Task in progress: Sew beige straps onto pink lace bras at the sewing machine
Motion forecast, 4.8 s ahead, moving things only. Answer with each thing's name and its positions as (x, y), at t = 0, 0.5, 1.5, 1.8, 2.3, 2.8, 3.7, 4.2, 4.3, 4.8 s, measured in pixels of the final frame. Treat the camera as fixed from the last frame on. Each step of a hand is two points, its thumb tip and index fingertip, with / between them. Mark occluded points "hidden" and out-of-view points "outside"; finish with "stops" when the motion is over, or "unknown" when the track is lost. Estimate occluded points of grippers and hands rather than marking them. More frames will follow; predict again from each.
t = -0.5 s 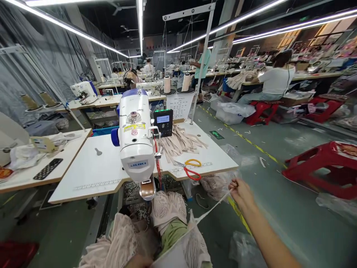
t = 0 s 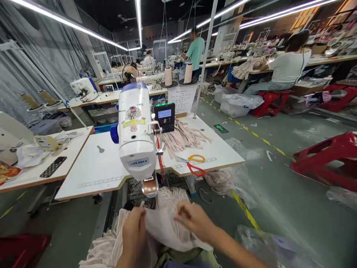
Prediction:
pink lace bra: (166, 227) (171, 229) (170, 226) (170, 226) (164, 222) (165, 220) (165, 221) (156, 211) (157, 210) (155, 209)
right hand: (175, 217)/(179, 216) (167, 240)/(164, 230) (163, 237)/(163, 244) (162, 231)/(162, 238) (161, 223)/(159, 229) (166, 206)/(166, 211) (163, 214)/(162, 215) (154, 189)/(159, 193) (155, 189)/(159, 194) (156, 193)/(153, 186)

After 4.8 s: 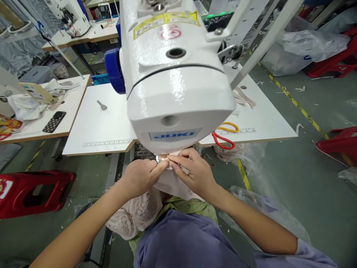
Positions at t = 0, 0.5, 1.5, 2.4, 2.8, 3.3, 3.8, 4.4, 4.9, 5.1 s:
pink lace bra: (170, 184) (178, 177) (179, 175) (181, 174) (184, 172) (182, 172) (181, 173) (174, 173) (167, 211) (149, 208)
left hand: (153, 170)/(165, 164) (163, 168)/(168, 162) (161, 166)/(167, 159) (163, 167)/(167, 158) (161, 169)/(167, 160) (161, 168)/(167, 160) (160, 168)/(166, 162) (158, 169)/(157, 164) (153, 185)/(158, 193) (140, 188)/(144, 193)
right hand: (173, 166)/(168, 157) (177, 156)/(168, 145) (178, 154)/(171, 150) (178, 154)/(172, 152) (178, 151)/(165, 148) (176, 152)/(165, 146) (175, 152)/(165, 144) (176, 154)/(175, 142) (167, 218)/(163, 207) (148, 179)/(146, 179)

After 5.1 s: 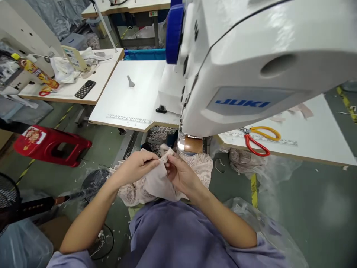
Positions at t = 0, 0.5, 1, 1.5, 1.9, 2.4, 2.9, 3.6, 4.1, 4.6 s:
pink lace bra: (163, 180) (170, 177) (189, 174) (198, 176) (192, 177) (186, 177) (184, 178) (186, 176) (188, 174) (207, 177)
red and yellow handled scissors: (255, 138) (255, 138) (255, 138) (257, 135) (223, 192) (197, 183) (195, 187) (228, 168) (258, 121) (258, 121)
left hand: (159, 161)/(160, 167) (166, 162)/(167, 165) (174, 162)/(172, 168) (183, 164)/(184, 170) (180, 163)/(183, 167) (176, 167)/(181, 173) (181, 163)/(181, 171) (169, 161)/(172, 159) (177, 162)/(175, 166) (197, 156)/(195, 166)
right hand: (168, 155)/(164, 157) (169, 174)/(170, 170) (175, 170)/(170, 168) (260, 139)/(261, 131) (225, 200)/(223, 186) (199, 187)/(196, 178) (194, 193)/(195, 179) (227, 171)/(226, 163) (200, 183)/(195, 175) (210, 147)/(210, 149)

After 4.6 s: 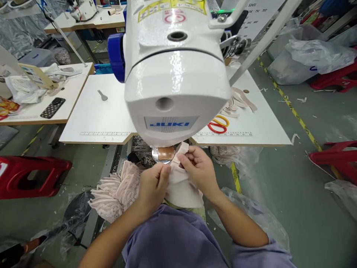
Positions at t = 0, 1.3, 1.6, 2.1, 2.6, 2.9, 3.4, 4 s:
pink lace bra: (180, 185) (172, 163) (171, 162) (175, 162) (177, 162) (173, 165) (178, 183) (180, 211)
left hand: (168, 166)/(169, 175) (160, 157)/(159, 153) (156, 159)/(157, 153) (161, 158)/(162, 153) (161, 158)/(162, 154) (157, 159)/(161, 155) (170, 185)/(171, 185) (161, 221)/(154, 228)
right hand: (179, 156)/(180, 156) (167, 134)/(167, 135) (168, 134)/(169, 136) (172, 134)/(174, 137) (175, 133)/(177, 136) (177, 138)/(175, 141) (179, 206)/(177, 214) unknown

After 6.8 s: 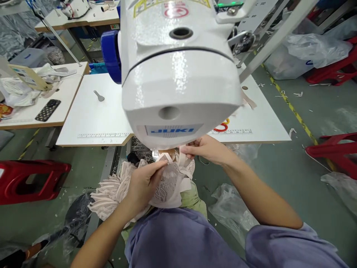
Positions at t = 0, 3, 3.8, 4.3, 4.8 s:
pink lace bra: (167, 186) hidden (178, 196) (189, 207) (180, 214)
beige strap: (182, 161) hidden (227, 140) (197, 173) (185, 188)
right hand: (180, 149)/(180, 150) (198, 57)/(203, 52) (231, 120)/(227, 124) (200, 153)/(197, 156) (200, 163)/(186, 176)

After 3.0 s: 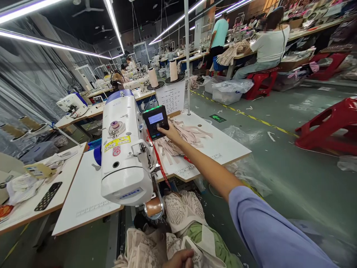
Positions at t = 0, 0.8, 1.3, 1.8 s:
pink lace bra: hidden (181, 254) (193, 264) outside
beige strap: hidden (188, 181) (183, 218) (183, 239)
right hand: (158, 129)/(161, 125) (181, 168)/(185, 168) (175, 198)/(177, 201) (186, 206)/(183, 224)

